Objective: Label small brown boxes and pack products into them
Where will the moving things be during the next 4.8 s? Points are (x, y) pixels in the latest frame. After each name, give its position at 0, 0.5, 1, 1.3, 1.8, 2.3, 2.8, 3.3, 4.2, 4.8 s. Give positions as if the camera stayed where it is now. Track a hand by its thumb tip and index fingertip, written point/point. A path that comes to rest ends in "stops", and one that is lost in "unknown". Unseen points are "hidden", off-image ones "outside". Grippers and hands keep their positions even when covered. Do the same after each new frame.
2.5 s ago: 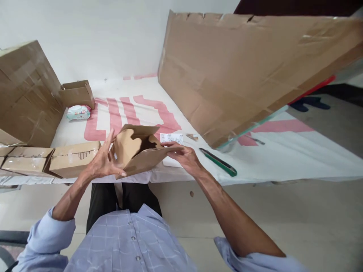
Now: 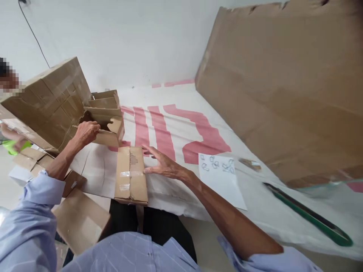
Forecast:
small open brown box: (105, 127) (91, 129) (89, 131) stops
small brown box with striped mark: (131, 175) (131, 179) (139, 185) (136, 182) (128, 193) (129, 192) stops
small taped brown box: (71, 182) (81, 216) (93, 255) stops
small taped brown box: (81, 220) (93, 226) stops
green utility knife: (309, 215) (309, 215) (309, 215) (309, 215) (309, 215) (309, 217) (316, 223) (170, 186) (131, 186) (125, 184)
left hand: (96, 132)/(98, 135) (87, 135)/(89, 128) (104, 165)/(101, 151) (121, 219)/(100, 173) (109, 217)/(102, 177) (110, 213)/(99, 190) (114, 214)/(105, 190) (115, 215)/(109, 188) (118, 218)/(110, 187) (119, 211)/(111, 183)
right hand: (142, 171)/(139, 145) (138, 166)/(139, 147) (144, 173)/(152, 156) (145, 175)/(157, 162) (152, 196)/(161, 196) (259, 199)/(263, 198) (277, 200)/(273, 200) (164, 187)/(165, 187) (131, 189)/(125, 181) (130, 182)/(124, 181)

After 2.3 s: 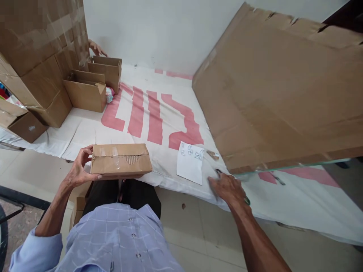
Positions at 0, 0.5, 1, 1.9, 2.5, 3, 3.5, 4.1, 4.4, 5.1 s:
small brown box with striped mark: (121, 161) (122, 162) (123, 163) (119, 167) (120, 164) (121, 161) (124, 158) (126, 152) (123, 153) (127, 154)
green utility knife: (234, 187) (236, 191) (160, 157) (126, 156) (118, 153) (115, 152) (176, 145) (181, 185) stops
left hand: (101, 177)/(91, 156) (104, 178)/(97, 158) (105, 179)/(102, 156) (108, 181)/(102, 155) (109, 176)/(103, 152) (108, 175)/(103, 153) (107, 174)/(102, 146) (97, 145)/(100, 137) (105, 151)/(100, 138) (90, 153)/(90, 137)
right hand: (211, 175)/(212, 176) (222, 176)/(218, 177) (159, 156)/(156, 159) (128, 156)/(122, 149) (127, 150)/(119, 150) (124, 150)/(119, 149) (172, 146)/(166, 144) (153, 159)/(152, 148) (140, 164)/(136, 164) (146, 156)/(147, 161)

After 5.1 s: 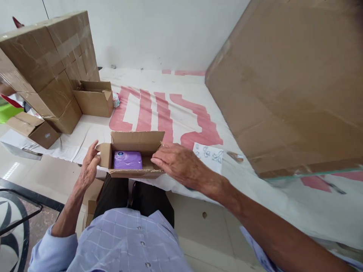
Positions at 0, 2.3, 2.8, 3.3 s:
purple tissue pack: (128, 160) (134, 125) (112, 107) (116, 111)
left hand: (98, 157)/(98, 142) (95, 146)/(90, 121) (108, 111)/(106, 114) (113, 116)/(113, 119)
right hand: (153, 159)/(155, 164) (139, 114)/(141, 115) (123, 99)/(120, 104) (120, 108)/(121, 103)

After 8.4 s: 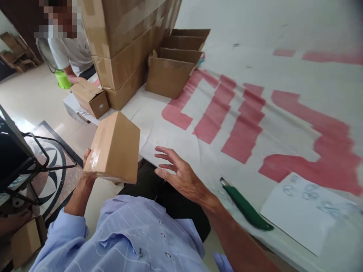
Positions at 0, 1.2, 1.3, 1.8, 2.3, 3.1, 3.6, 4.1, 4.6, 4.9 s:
small taped brown box: hidden (184, 138) (179, 139) (184, 141) (192, 146) (193, 145) (184, 147) (186, 145) (194, 141) (192, 142)
green utility knife: (246, 206) (246, 206) (246, 206) (246, 206) (258, 194) (287, 167) (197, 137) (232, 141) (246, 177) (243, 181)
right hand: (154, 168)/(154, 150) (193, 160)/(186, 148) (187, 159)/(186, 147) (192, 163)/(217, 133) (208, 160)/(217, 133) (284, 177)/(266, 169) (199, 138)/(197, 144) (226, 142)/(240, 149) (245, 183)/(244, 179) (233, 157)/(235, 143)

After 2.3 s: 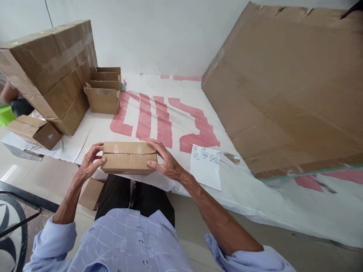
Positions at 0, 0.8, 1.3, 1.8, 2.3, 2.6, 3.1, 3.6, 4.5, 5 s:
small taped brown box: (129, 157) (130, 157) (128, 159) (129, 157) (130, 153) (131, 153) (134, 155) (138, 153) (148, 154) (155, 149)
green utility knife: (184, 171) (182, 151) (129, 149) (149, 146) (175, 165) (173, 168) (170, 175) (170, 175) hidden hidden
left hand: (106, 158)/(105, 152) (112, 162)/(107, 157) (114, 165)/(109, 157) (112, 164)/(109, 156) (114, 163)/(110, 139) (111, 148)/(111, 140) (115, 146)/(121, 141) (128, 137)/(134, 133) (142, 131)/(136, 137) (147, 135)/(142, 140)
right hand: (145, 162)/(144, 141) (184, 158)/(178, 156) (132, 150)/(134, 153) (149, 147)/(158, 148) (177, 168)/(176, 165) (157, 155)/(155, 145) (157, 160)/(162, 161) (167, 156)/(174, 156) (162, 154)/(156, 154) (170, 154)/(164, 152)

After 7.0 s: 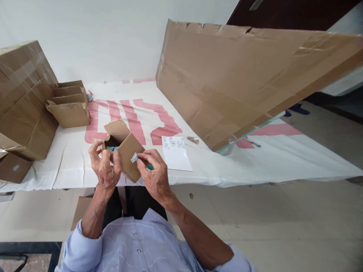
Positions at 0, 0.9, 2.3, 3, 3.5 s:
small taped brown box: (126, 151) (123, 152) (108, 156) (109, 154) (111, 154)
left hand: (114, 151)/(115, 159) (112, 154)/(113, 161) (92, 145)/(93, 150) (95, 144)/(96, 147) (98, 143)/(99, 146)
right hand: (138, 158)/(135, 158) (132, 156)/(137, 157) (115, 154)/(112, 157) (115, 154)/(113, 158) (117, 154)/(116, 158)

